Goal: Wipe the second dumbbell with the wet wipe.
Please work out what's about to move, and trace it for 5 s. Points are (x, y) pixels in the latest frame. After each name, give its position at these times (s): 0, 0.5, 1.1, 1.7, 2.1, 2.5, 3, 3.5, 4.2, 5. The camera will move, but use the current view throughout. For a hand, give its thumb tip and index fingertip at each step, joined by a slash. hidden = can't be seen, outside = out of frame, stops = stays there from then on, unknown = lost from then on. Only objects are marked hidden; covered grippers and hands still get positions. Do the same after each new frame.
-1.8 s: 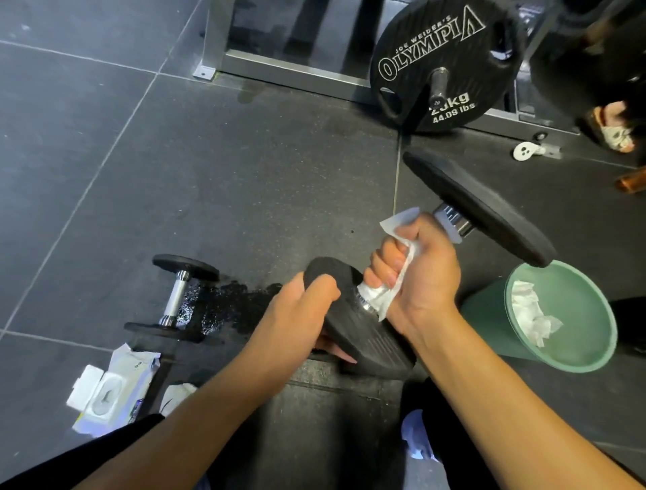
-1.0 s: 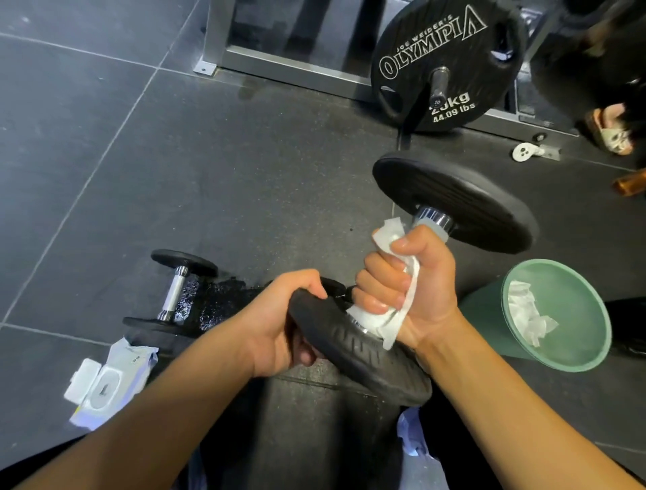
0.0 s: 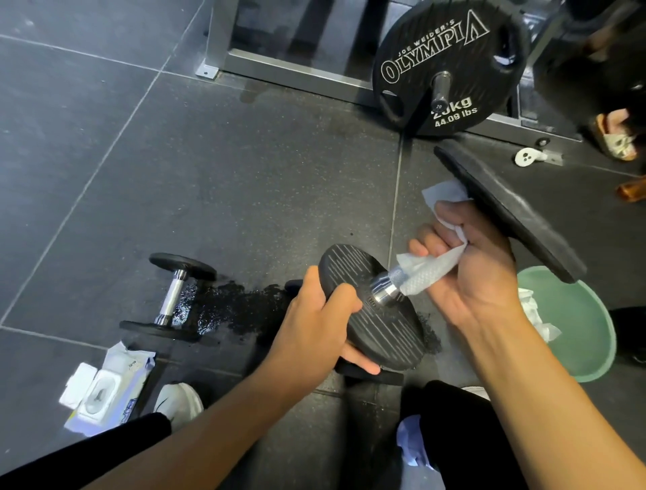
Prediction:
black dumbbell with chrome handle: (436, 261) (418, 301) (412, 267) (386, 279) (387, 278) (413, 267) (398, 261) (366, 281) (339, 298) (238, 301)
white wet wipe: (436, 253) (420, 296) (405, 272) (397, 282) (390, 278) (400, 263) (388, 272) (379, 286) (345, 297) (322, 309)
left hand: (351, 298)/(352, 290) (343, 328)/(351, 341) (337, 288)/(332, 301) (312, 301)/(301, 325) (315, 300)/(288, 320) (324, 286)/(318, 302) (319, 282)/(314, 290) (315, 308)/(286, 325) (317, 339)/(297, 328) (223, 337)/(215, 334)
right hand: (428, 215)/(454, 230) (398, 255)/(415, 268) (407, 227)/(425, 238) (390, 259)/(421, 273) (377, 236)/(418, 272) (398, 222)/(418, 241) (385, 229)/(408, 245) (370, 254)/(396, 274) (343, 278)/(342, 273) (329, 308)/(322, 295)

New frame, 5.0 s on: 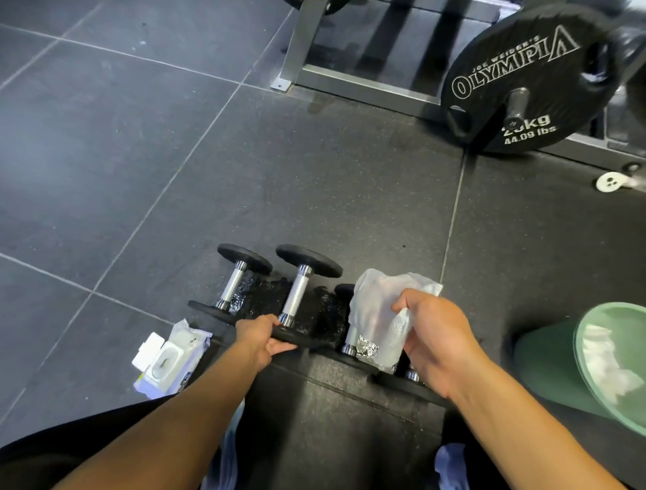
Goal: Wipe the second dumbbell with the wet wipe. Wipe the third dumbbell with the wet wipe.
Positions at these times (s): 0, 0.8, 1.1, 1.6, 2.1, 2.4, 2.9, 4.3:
black dumbbell with chrome handle: (297, 295) (293, 305) (297, 309) (306, 315) stops
black dumbbell with chrome handle: (353, 331) (353, 331) (353, 331) (365, 324) (380, 329) (415, 351) outside (473, 437)
white wet wipe: (386, 311) (376, 312) (382, 310) (424, 302) (465, 293) (477, 248) (387, 335) (389, 357)
left hand: (277, 328)/(270, 324) (273, 333)/(269, 334) (289, 322)/(291, 338) (357, 349)/(358, 359) (353, 363)/(349, 362) (351, 363)/(339, 359) (378, 362)/(373, 356) (389, 367)/(385, 355)
right hand: (393, 311)/(387, 298) (383, 310)/(374, 296) (390, 305)/(384, 293) (430, 298)/(428, 286) (468, 298)/(466, 294) (470, 286)/(459, 263) (383, 407)/(370, 327) (396, 371)/(390, 338)

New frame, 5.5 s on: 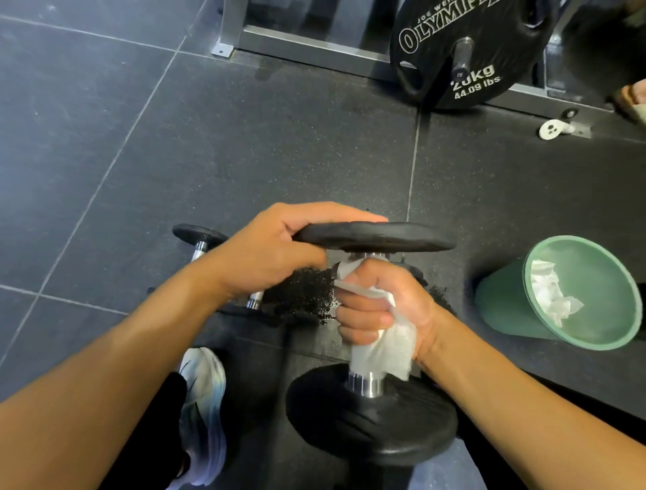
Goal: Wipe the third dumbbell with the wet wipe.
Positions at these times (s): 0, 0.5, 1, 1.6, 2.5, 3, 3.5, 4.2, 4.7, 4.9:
black dumbbell with chrome handle: (369, 328) (407, 263) (432, 234) (425, 242) (425, 220) (413, 229) (403, 233) (388, 225) (393, 227) (406, 230)
white wet wipe: (382, 333) (410, 279) (426, 248) (411, 246) (417, 242) (398, 243) (395, 243) (378, 255) (380, 225) (381, 249)
left hand: (319, 265)/(377, 222) (327, 227)/(347, 253) (342, 237)/(331, 253) (401, 268)/(363, 249) (326, 215)/(310, 237) (401, 263)/(367, 248) (405, 296)/(393, 283) (311, 209)/(298, 234) (410, 284)/(387, 279) (377, 226)/(352, 225)
right hand: (338, 289)/(376, 297) (402, 210)/(431, 239) (437, 185)/(456, 218) (421, 202)/(444, 220) (428, 184)/(454, 212) (404, 196)/(427, 220) (387, 207)/(403, 228) (375, 206)/(391, 228) (369, 208)/(388, 234) (376, 210)/(397, 232)

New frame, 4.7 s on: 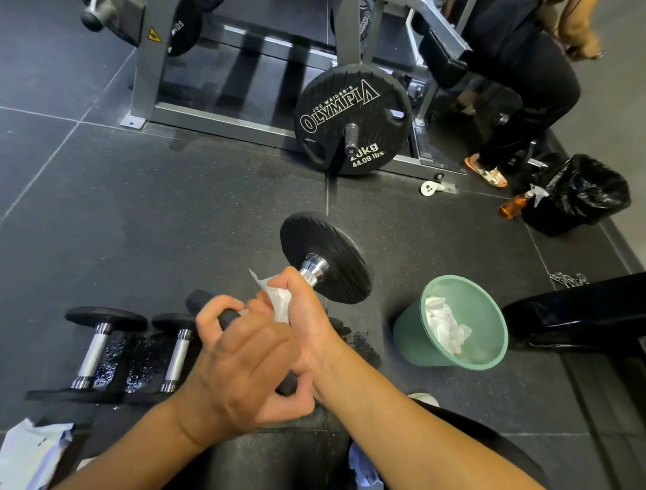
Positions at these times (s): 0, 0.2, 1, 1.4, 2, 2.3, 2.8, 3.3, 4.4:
black dumbbell with chrome handle: (285, 301) (293, 304) (297, 291) (304, 293) (304, 292) (306, 294) (303, 293) (303, 297) (308, 298)
white wet wipe: (276, 299) (277, 321) (283, 314) (292, 324) (287, 312) (294, 301) (307, 291) (303, 297) (308, 314)
left hand: (301, 352)/(281, 351) (263, 308)/(242, 308) (257, 316)/(237, 313) (214, 282)/(198, 301) (224, 295)/(222, 307) (267, 331)/(250, 335) (220, 293)/(200, 304) (214, 296)/(204, 313) (231, 313)/(217, 327)
right hand: (266, 284)/(282, 307) (270, 286)/(289, 304) (281, 270)/(294, 290) (292, 273)/(306, 292) (294, 266)/(305, 284) (296, 262)/(307, 278) (302, 237)/(316, 247) (298, 243)/(315, 260) (286, 270)/(318, 278)

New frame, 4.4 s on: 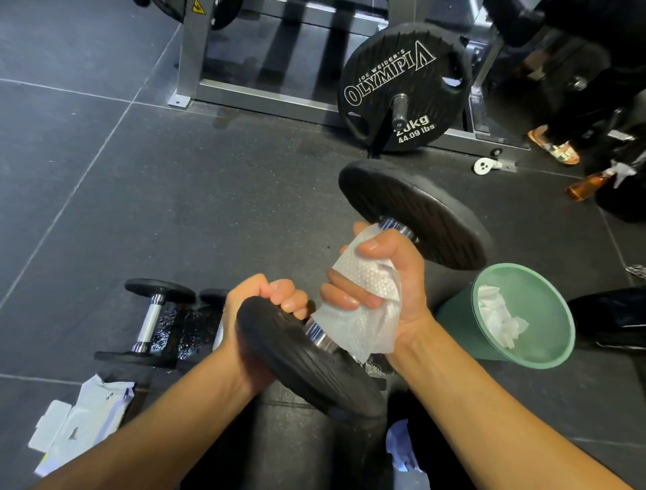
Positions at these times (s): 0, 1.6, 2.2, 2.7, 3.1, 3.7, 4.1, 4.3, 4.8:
black dumbbell with chrome handle: (363, 283) (358, 279) (342, 285) (345, 279) (341, 281) (344, 277) (353, 276) (350, 277) (363, 272)
white wet wipe: (365, 301) (348, 294) (322, 292) (327, 292) (333, 280) (329, 291) (342, 271) (339, 279) (345, 287)
left hand: (280, 294)/(267, 307) (270, 276)/(241, 286) (262, 248)/(263, 269) (264, 283)/(239, 291) (294, 289)/(302, 313) (277, 289)/(299, 304) (271, 247)/(275, 268) (296, 270)/(318, 294) (272, 258)/(309, 295)
right hand: (342, 251)/(377, 261) (350, 244)/(362, 264) (330, 253)/(330, 275) (332, 251)/(341, 284) (326, 248)/(326, 263) (330, 257)/(339, 275) (341, 250)/(350, 283) (335, 246)/(341, 265) (347, 243)/(355, 259)

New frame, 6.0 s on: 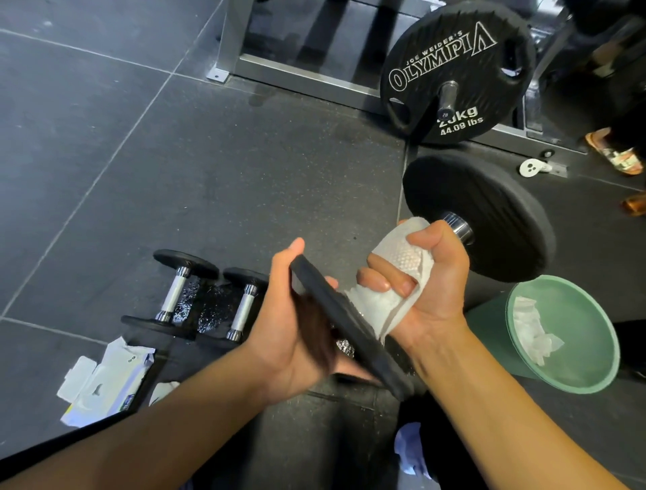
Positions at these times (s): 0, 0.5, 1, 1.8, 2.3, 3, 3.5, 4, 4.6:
black dumbbell with chrome handle: (414, 271) (417, 267) (436, 267) (422, 282) (417, 263) (406, 269) (387, 278) stops
white wet wipe: (396, 275) (396, 273) (433, 267) (405, 279) (412, 269) (394, 264) (369, 279) (362, 280) (358, 283)
left hand: (307, 237)/(353, 288) (397, 363)/(357, 288) (331, 245)/(338, 266) (408, 382)/(367, 294) (329, 273)/(314, 264) (313, 249)/(305, 273) (356, 304)/(323, 259) (290, 239)/(315, 280) (343, 263)/(316, 253)
right hand: (409, 236)/(421, 262) (407, 226)/(416, 243) (450, 216)/(466, 242) (413, 242)/(431, 261) (423, 232)/(441, 248) (401, 229)/(413, 249) (374, 250)/(389, 266) (370, 241)/(365, 256) (362, 252)/(358, 269)

